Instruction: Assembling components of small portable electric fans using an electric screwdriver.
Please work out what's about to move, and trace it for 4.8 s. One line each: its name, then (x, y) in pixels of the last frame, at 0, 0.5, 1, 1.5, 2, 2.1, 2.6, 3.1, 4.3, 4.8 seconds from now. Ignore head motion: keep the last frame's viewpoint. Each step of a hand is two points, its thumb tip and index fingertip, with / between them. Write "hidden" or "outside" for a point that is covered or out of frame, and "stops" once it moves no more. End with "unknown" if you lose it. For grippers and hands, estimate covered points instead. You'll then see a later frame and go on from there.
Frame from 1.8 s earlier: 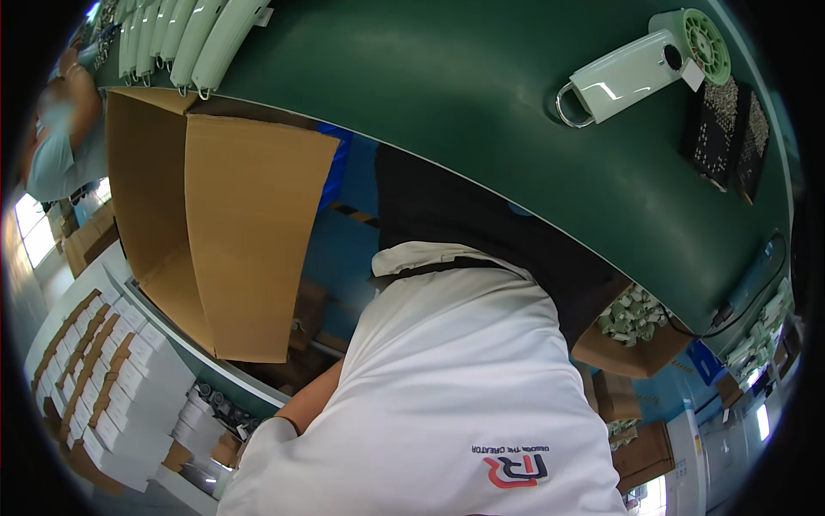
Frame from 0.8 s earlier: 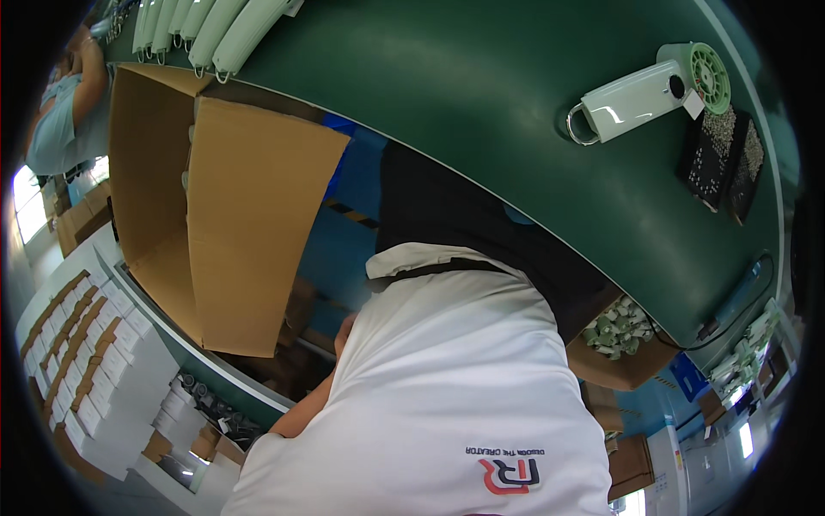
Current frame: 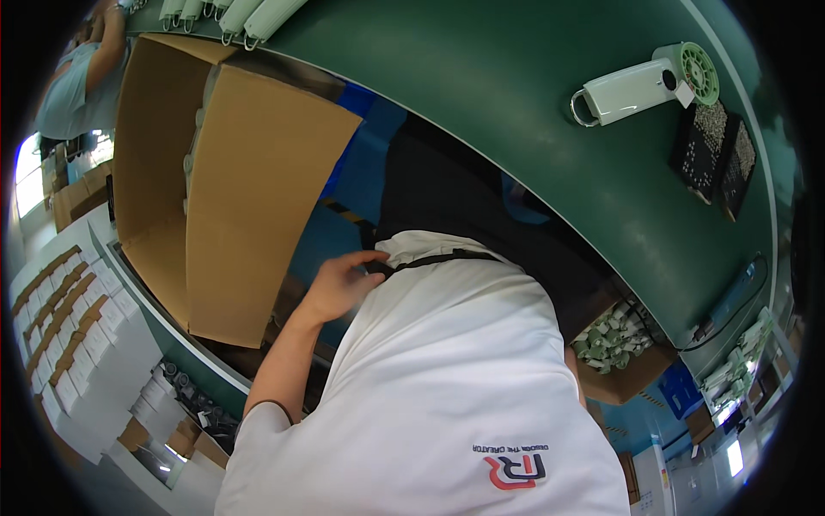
mint green handheld fan: (651, 85) (651, 85) (651, 85) (651, 85) (651, 85) (651, 85) (651, 85) (651, 85) (646, 121) (658, 180)
left hand: (379, 277)/(381, 253) (371, 256)/(363, 270) (359, 216)/(364, 252) (337, 209)/(343, 250) (352, 248)/(334, 278) (361, 271)/(341, 289) (364, 272)/(371, 258) (590, 106)/(586, 65) (634, 80)/(708, 85) (657, 130)/(708, 106)
right hand: (555, 322)/(554, 316) (408, 252)/(409, 239) (386, 279)/(395, 265) (394, 278)/(399, 265) (474, 250)/(462, 242) (489, 247)/(478, 239) (537, 282)/(531, 271) (612, 269)/(613, 261) (592, 163)/(675, 155) (715, 202)/(725, 180)

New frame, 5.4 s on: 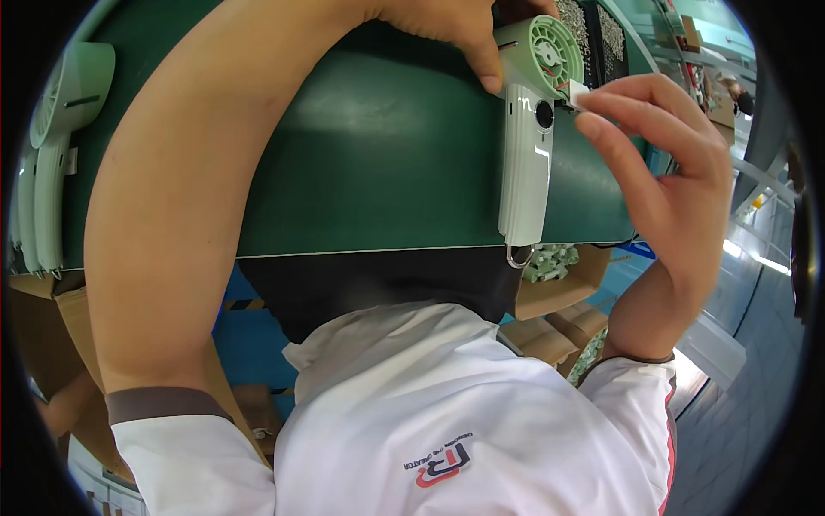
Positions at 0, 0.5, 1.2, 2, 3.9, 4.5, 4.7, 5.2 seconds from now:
mint green handheld fan: (530, 130) (527, 130) (518, 129) (529, 139) (467, 110) (471, 113) (478, 118) (488, 121)
teal corded electric screwdriver: (659, 160) (659, 160) (659, 160) (654, 160) (670, 47) (641, 24) (609, 14) (662, 54)
left hand: (496, 78)/(537, 37) (492, 81)/(539, 41) (512, 65)/outside (504, 105)/(552, 48) (457, 73)/outside (459, 80)/outside (462, 88)/outside (475, 77)/(491, 1)
right hand: (598, 129)/(597, 95) (543, 70)/(566, 29) (550, 89)/(594, 78) (637, 160)/(654, 162) (573, 64)/(559, 63) (532, 49)/(538, 54) (508, 44)/(514, 45) (558, 68)/(556, 68)

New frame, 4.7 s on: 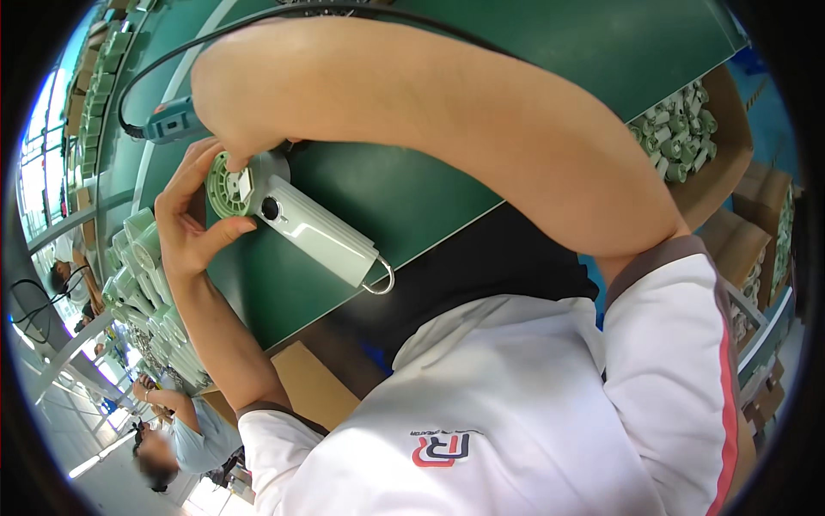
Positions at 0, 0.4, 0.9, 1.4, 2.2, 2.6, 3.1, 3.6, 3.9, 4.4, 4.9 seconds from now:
mint green handheld fan: (287, 213) (280, 220) (291, 223) (283, 238) (294, 222) (322, 207) (326, 195) (296, 184) (294, 198) (400, 396) (409, 391)
teal corded electric screwdriver: (181, 120) (170, 108) (183, 17) (187, 76) (590, 2) outside outside outside stops
left hand: (251, 229)/(220, 140) (244, 223)/(218, 160) (264, 234)/(245, 138) (247, 236)/(214, 170) (272, 228)/(240, 134) (293, 213)/(245, 149) (305, 206)/(254, 151) (309, 198)/(231, 129) (284, 238)/(219, 142) (388, 446)/(390, 324) (414, 426)/(407, 379)
right hand: (241, 168)/(260, 136) (280, 106)/(292, 94) (336, 54)/(350, 44) (399, 24)/(415, 16) outside outside outside (321, 204)/(228, 156) (317, 204)/(239, 149) (444, 398)/(401, 373) (446, 417)/(413, 426)

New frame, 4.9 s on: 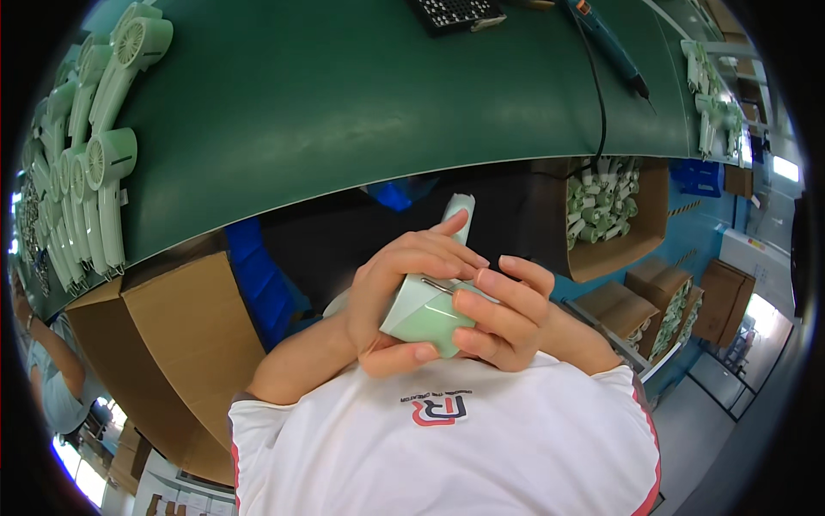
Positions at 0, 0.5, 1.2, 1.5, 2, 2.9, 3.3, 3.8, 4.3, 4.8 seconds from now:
mint green handheld fan: (438, 297) (432, 308) (414, 306) (418, 319) (423, 313) (385, 297) (390, 158) (386, 71) (365, 74) (353, 77)
left hand: (430, 347)/(459, 271) (437, 350)/(461, 297) (402, 331)/(396, 204) (407, 328)/(398, 204) (409, 335)/(412, 201) (343, 293)/(359, 141) (286, 85)/(341, 33) outside/(354, 5) (320, 45)/outside (323, 48)/outside
right hand: (457, 342)/(450, 334) (453, 349)/(446, 341) (428, 412)/(415, 256) (422, 406)/(404, 276) (412, 380)/(411, 275) (409, 363)/(365, 241) (367, 211)/(330, 52) (345, 85)/outside (336, 54)/outside (340, 31)/(344, 2)

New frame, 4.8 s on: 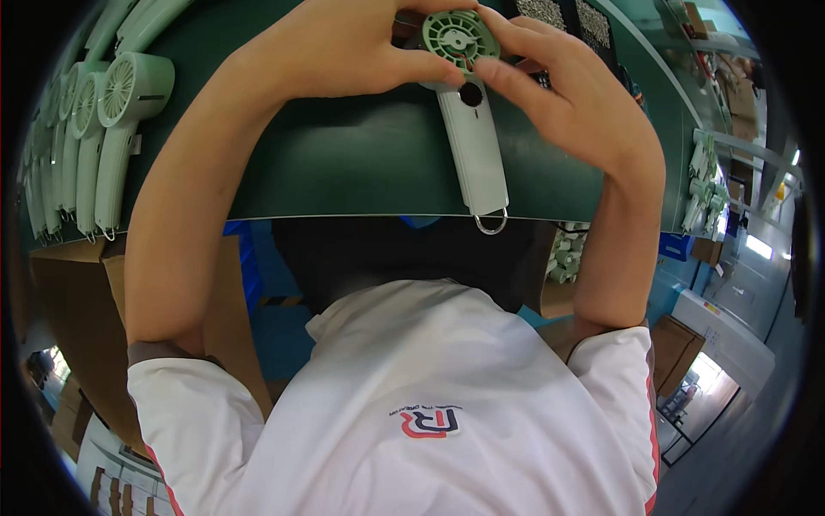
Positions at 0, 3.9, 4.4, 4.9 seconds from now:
mint green handheld fan: (469, 111) (369, 74) (431, 97) (463, 104)
teal corded electric screwdriver: (641, 106) hidden (667, 130) (655, 133)
left hand: (461, 73)/(478, 8) (367, 30)/outside (414, 68)/(467, 2) (448, 72)/(494, 15)

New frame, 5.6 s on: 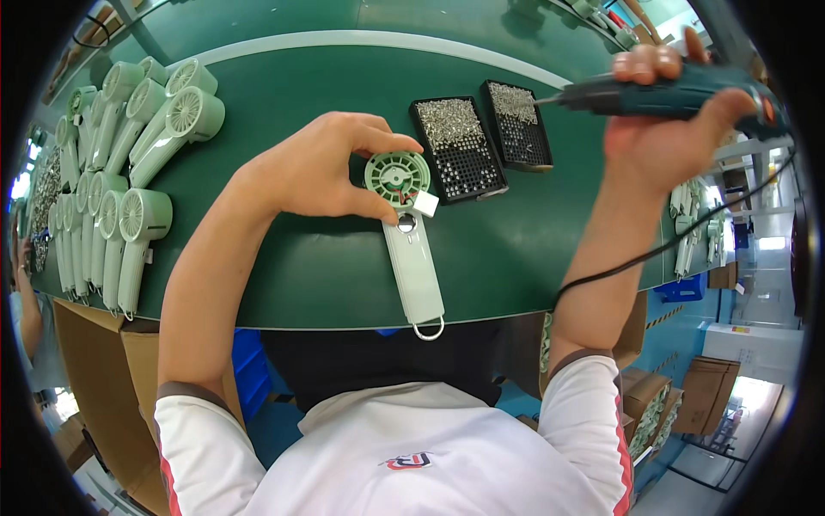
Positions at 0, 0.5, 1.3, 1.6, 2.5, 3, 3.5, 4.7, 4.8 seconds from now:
teal corded electric screwdriver: (670, 98) (586, 107) (563, 95) (565, 97) (514, 100) (493, 90) (446, 69) (608, 108) (592, 107)
right hand: (747, 120)/(675, 32) (622, 75)/(548, 61) (561, 67)/(516, 63) (541, 73)/(504, 63) (648, 24)/outside (594, 36)/(403, 23) (366, 68)/(359, 101) (604, 80)/(552, 57) (582, 65)/(535, 61)

